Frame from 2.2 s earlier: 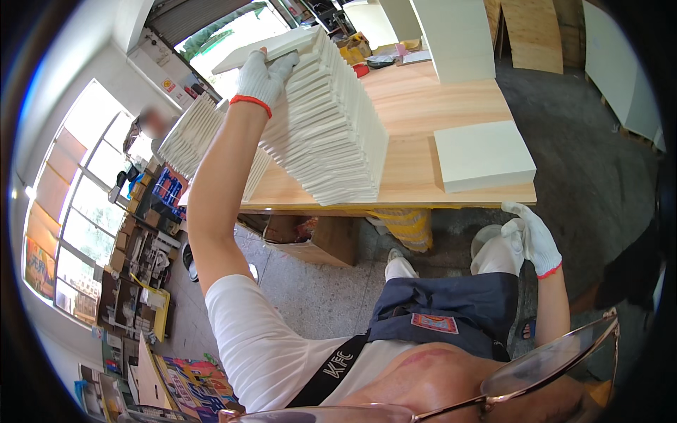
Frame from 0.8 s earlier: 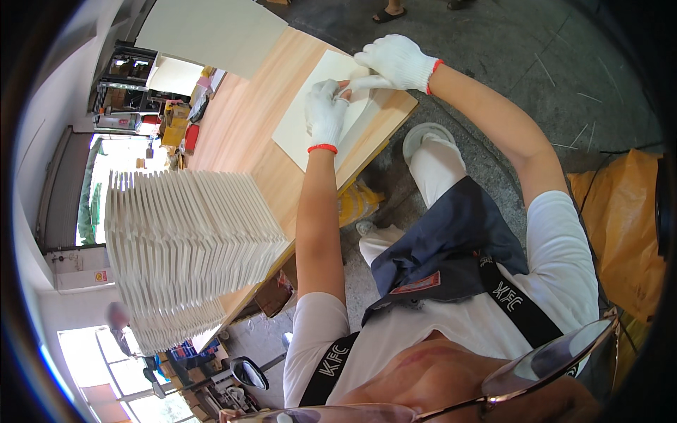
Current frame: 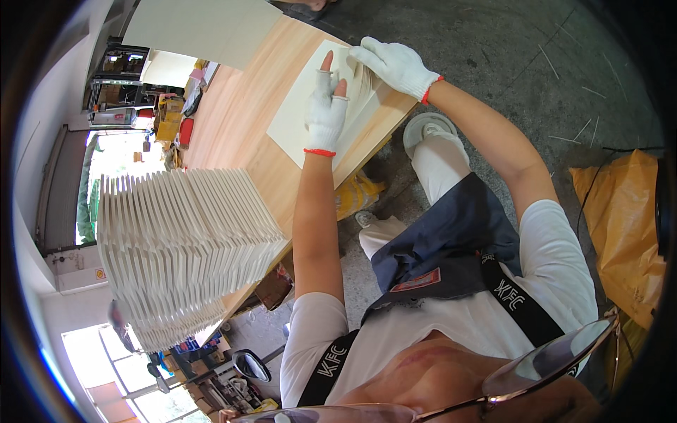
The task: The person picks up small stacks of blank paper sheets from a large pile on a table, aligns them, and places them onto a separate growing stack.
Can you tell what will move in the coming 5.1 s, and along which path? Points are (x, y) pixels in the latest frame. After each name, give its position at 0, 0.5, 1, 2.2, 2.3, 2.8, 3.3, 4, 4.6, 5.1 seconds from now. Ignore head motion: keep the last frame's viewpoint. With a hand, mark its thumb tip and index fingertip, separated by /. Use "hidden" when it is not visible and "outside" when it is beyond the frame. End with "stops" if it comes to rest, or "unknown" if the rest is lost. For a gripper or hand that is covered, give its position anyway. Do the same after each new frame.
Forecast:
left hand: (348, 82)/(343, 62) (358, 89)/(348, 69) (360, 93)/(353, 77) (351, 91)/(353, 71) (357, 92)/(355, 72) (360, 92)/(358, 67) (356, 79)/(350, 64) (361, 90)/(352, 71) (362, 91)/(356, 78) (361, 92)/(357, 75)
right hand: (368, 61)/(354, 53) (365, 60)/(353, 54) (368, 62)/(354, 52) (363, 64)/(374, 63) (367, 56)/(374, 60) (381, 49)/(388, 48) (362, 74)/(377, 62) (360, 58)/(363, 63) stops

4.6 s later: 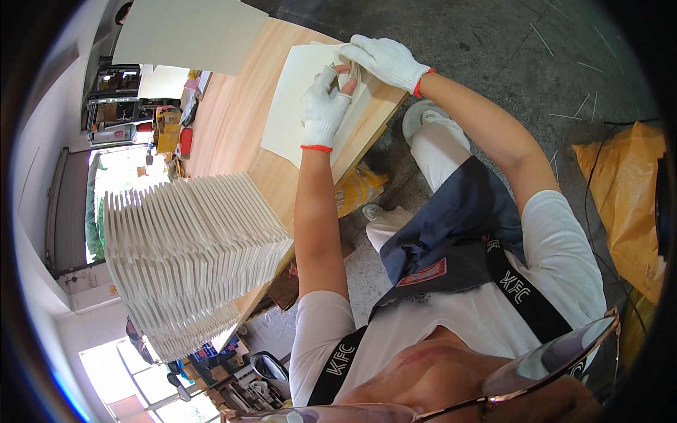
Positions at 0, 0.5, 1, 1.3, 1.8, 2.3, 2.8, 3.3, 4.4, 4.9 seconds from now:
small stack of white paper sheets: (303, 102) (304, 101) (304, 103) (304, 102) (304, 103) (329, 112) (252, 158) (95, 275) hidden hidden
small stack of white paper sheets: hidden hidden hidden hidden hidden hidden hidden (322, 102) (322, 102) (307, 103)
left hand: (353, 84)/(346, 72) (352, 86)/(347, 69) (345, 83)/(348, 72) (357, 88)/(347, 74) (351, 85)/(338, 57) (344, 173)/(359, 153) (250, 233)/(236, 202) (101, 289)/(102, 278) (247, 185)/(221, 160) (340, 84)/(339, 74)
right hand: (349, 56)/(352, 56) (349, 56)/(351, 57) (351, 62)/(356, 57) (354, 54)/(362, 58) (359, 42)/(372, 42) (381, 67)/(374, 69) (441, 68)/(418, 91) (423, 88)/(405, 109) (401, 49)/(394, 51) (341, 74)/(355, 61)

